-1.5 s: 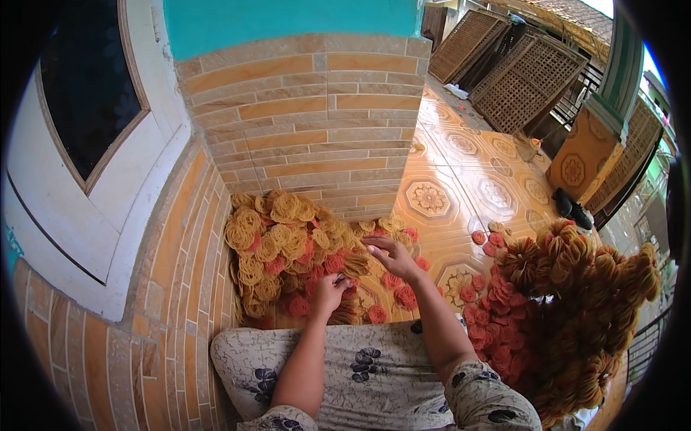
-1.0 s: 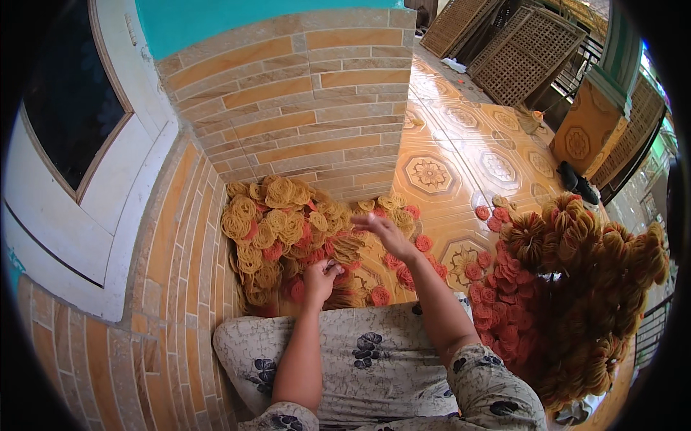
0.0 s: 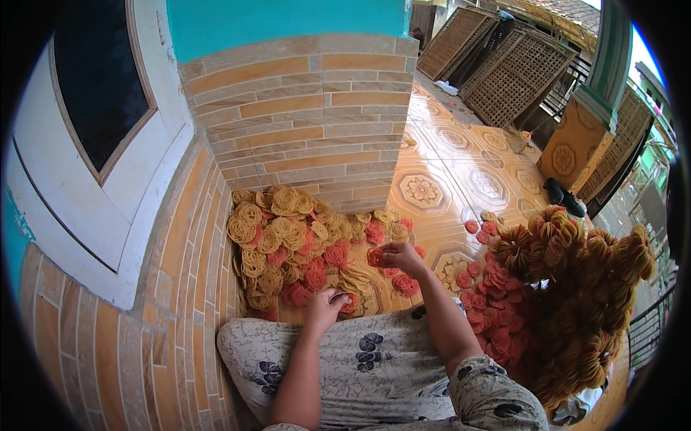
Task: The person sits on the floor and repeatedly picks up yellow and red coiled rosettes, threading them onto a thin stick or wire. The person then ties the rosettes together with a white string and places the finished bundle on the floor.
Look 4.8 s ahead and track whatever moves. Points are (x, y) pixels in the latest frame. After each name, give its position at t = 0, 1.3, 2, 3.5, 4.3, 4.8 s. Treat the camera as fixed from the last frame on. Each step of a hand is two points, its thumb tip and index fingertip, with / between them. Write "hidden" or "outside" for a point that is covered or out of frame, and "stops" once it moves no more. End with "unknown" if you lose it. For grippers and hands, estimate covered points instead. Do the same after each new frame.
string of threaded yellow and red rosettes: (351, 287) (368, 277) (375, 281) (373, 274) (373, 270) (395, 256)
red coiled rosette: hidden hidden hidden (385, 250) (384, 259) (437, 230)
left hand: (347, 296)/(346, 294) (357, 291)/(354, 289) (363, 296)/(362, 293) (364, 290)/(363, 287) (350, 278)/(352, 277) (286, 284)/(294, 284)
right hand: (382, 253)/(379, 251) (423, 249)/(425, 248) (421, 269)/(424, 266) (397, 247)/(396, 244) (393, 249)/(396, 251) (453, 214)/(455, 217)

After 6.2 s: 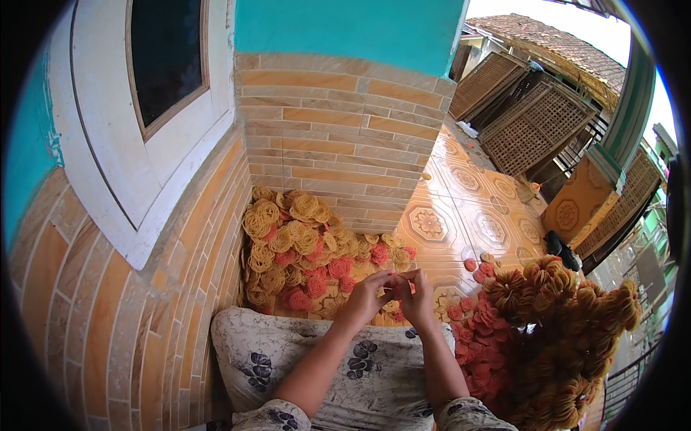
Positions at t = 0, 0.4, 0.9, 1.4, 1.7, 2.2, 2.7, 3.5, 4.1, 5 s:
string of threaded yellow and red rosettes: (391, 300) (385, 307) (396, 303) (383, 309) (362, 340) (350, 336) hidden hidden hidden hidden
thin wooden threading stick: hidden hidden hidden hidden hidden hidden hidden (369, 314) (363, 313) (361, 290)
yellow coiled rosette: hidden hidden hidden hidden hidden hidden hidden hidden (373, 284) (377, 267)
left hand: (393, 294)/(394, 274) (393, 300)/(393, 284) (393, 300)/(392, 288) (379, 311)/(378, 312) (367, 369)/(364, 365) (357, 348)/(349, 349) (355, 337)/(354, 336) (359, 322)/(356, 320) (345, 326)/(342, 327) (357, 299)/(355, 301)
right hand: (400, 281)/(402, 280) (396, 289)/(398, 292) (414, 272)/(416, 276) (417, 260)/(411, 254) (315, 270)/(316, 251) (272, 245)/(279, 224) (360, 266)/(366, 247) (420, 293)/(424, 290) (376, 295)/(381, 292) (388, 272)/(389, 271)

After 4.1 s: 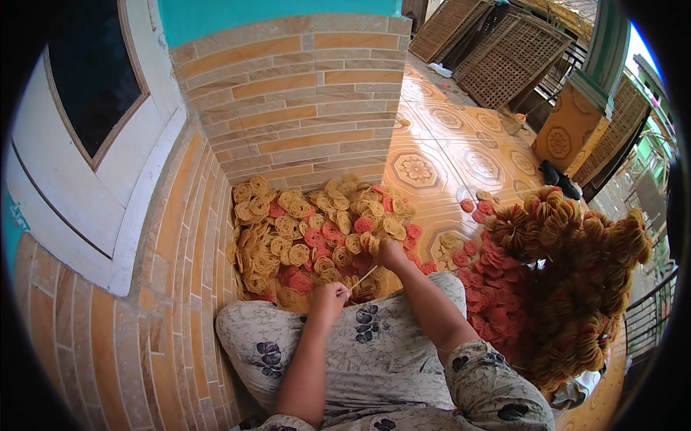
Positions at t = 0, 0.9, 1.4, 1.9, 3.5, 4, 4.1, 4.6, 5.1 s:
thin wooden threading stick: (364, 277) (358, 254) (356, 253) (356, 255) (355, 248) (356, 245) (358, 246) (354, 241) (350, 246)
yellow coiled rosette: (370, 244) (369, 227) (368, 227) (366, 245) hidden hidden hidden hidden hidden
left hand: (349, 294)/(346, 296) (355, 264)/(354, 266) (354, 263)/(354, 266) (350, 262)/(351, 264) (353, 264)/(349, 265) (347, 265)/(345, 267) stops
right hand: (376, 254)/(380, 250) (381, 229)/(382, 228) (380, 230)/(380, 229) (375, 248)/(371, 244) (376, 234)/(375, 230) (370, 243)/(367, 238) (372, 238)/(376, 236) (367, 242)/(368, 236) (366, 232)/(370, 229)

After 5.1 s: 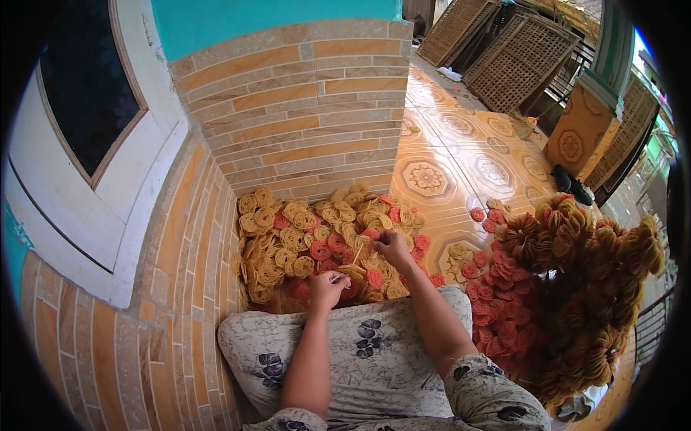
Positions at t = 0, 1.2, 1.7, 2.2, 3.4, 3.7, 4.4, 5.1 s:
string of threaded yellow and red rosettes: (352, 277) (354, 272) (352, 266) (356, 268) (351, 263) (346, 258) (363, 265) (361, 259)
right hand: (373, 244)/(377, 241) (376, 237)/(378, 233) (375, 232)/(383, 218) (380, 226)/(372, 228) (367, 237)/(369, 232) (372, 247)/(367, 237) (377, 224)/(378, 213) (381, 219)/(378, 213)

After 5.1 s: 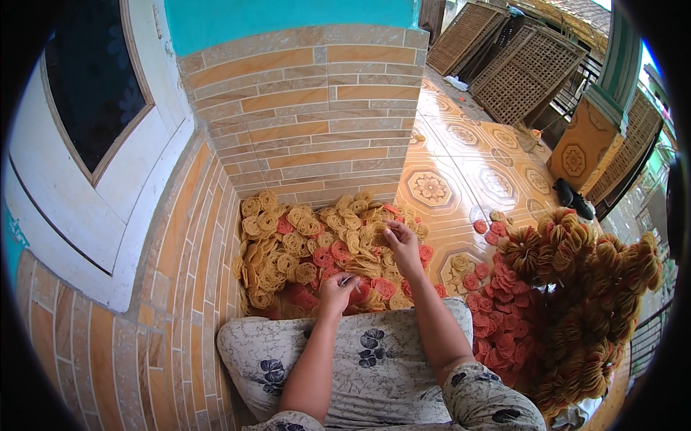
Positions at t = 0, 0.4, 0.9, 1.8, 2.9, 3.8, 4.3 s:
string of threaded yellow and red rosettes: (364, 267) (363, 265) (375, 259) (376, 268) (365, 321) (362, 303) (351, 293)
thin wooden threading stick: hidden hidden hidden hidden (371, 285) (358, 268) (342, 261)
left hand: (357, 277)/(357, 277) (356, 276)/(357, 276) (309, 268)/(316, 267) (372, 285)/(361, 260) (359, 304)/(360, 307) (356, 286)/(354, 286) (343, 279)/(342, 277)
right hand: (386, 229)/(383, 222) (373, 239)/(369, 234) (385, 239)/(384, 237) (378, 238)/(380, 237) (435, 249)/(437, 248) (376, 240)/(377, 230) (353, 239)/(355, 238)

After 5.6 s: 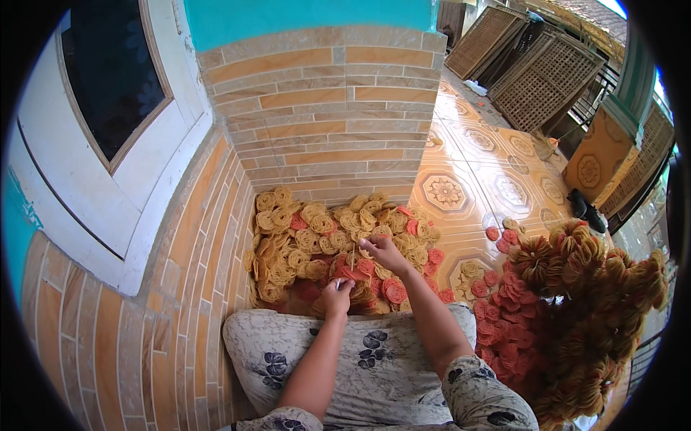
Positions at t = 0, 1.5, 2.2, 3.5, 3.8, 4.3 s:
string of threaded yellow and red rosettes: (360, 291) (373, 277) (376, 277) (373, 293) stops
thin wooden threading stick: (353, 261) hidden hidden (390, 228) (399, 230) (397, 241)
left hand: (352, 281)/(350, 279) (282, 287)/(295, 282) (279, 290)/(294, 284) (387, 271)/(379, 268) (390, 268)/(382, 273) (377, 264)/(379, 260)
right hand: (357, 248)/(364, 252) (430, 234)/(430, 237) (438, 228)/(438, 232) (390, 243)/(392, 248) (395, 244)/(397, 251) (393, 254)/(391, 262)

